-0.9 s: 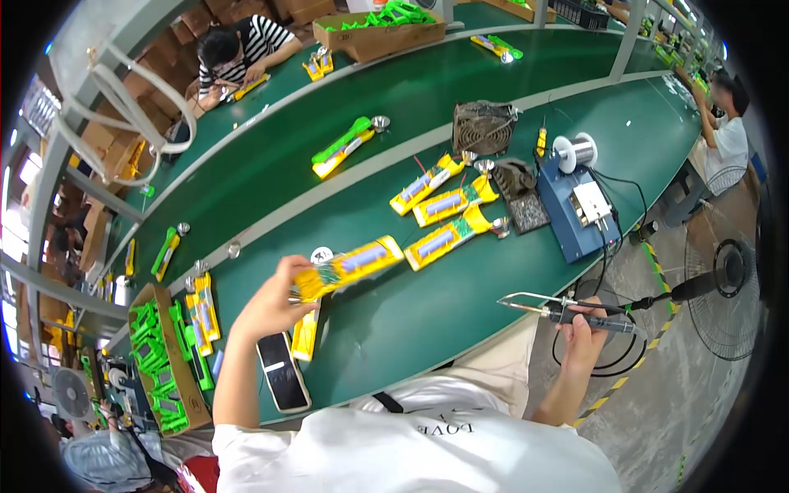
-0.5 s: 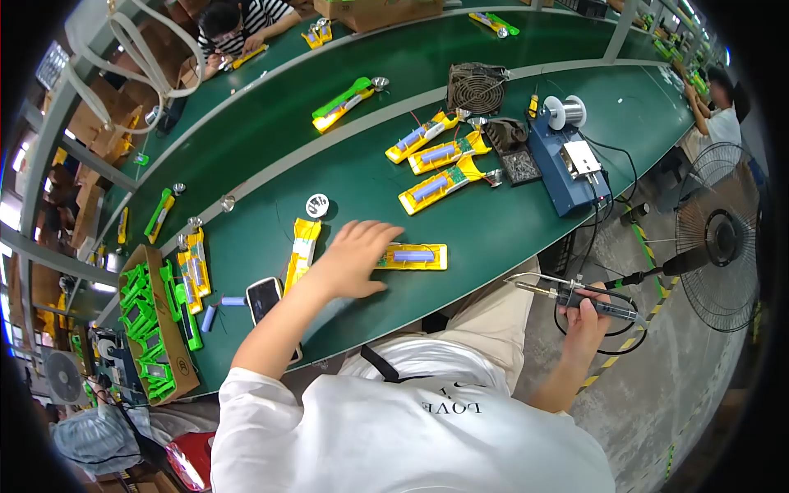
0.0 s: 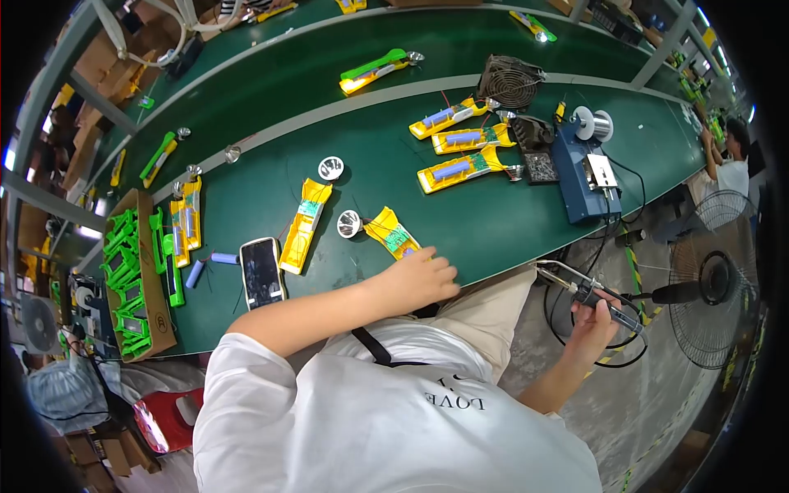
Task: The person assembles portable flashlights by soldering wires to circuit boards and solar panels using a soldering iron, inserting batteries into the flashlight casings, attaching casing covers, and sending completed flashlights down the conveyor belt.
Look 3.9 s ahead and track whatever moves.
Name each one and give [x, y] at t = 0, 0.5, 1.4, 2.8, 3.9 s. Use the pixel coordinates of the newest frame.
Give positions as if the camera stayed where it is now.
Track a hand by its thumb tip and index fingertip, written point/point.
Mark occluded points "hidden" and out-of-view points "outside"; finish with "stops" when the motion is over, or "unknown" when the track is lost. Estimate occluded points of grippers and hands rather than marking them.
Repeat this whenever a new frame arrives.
yellow flashlight casing with battery and reflector: [399, 242] [386, 253] [378, 255] stops
soldering iron with dark handle: [595, 299] [577, 267] [562, 255] [556, 248] [519, 244]
left hand: [432, 294]/[447, 284] [411, 296]/[381, 258] [272, 289]/[256, 269] [250, 305]/[243, 253] [127, 328]/[114, 334]
right hand: [600, 300]/[598, 292] [580, 261]/[575, 252] [569, 256]/[563, 245] [563, 247]/[556, 238] [524, 241]/[519, 234]

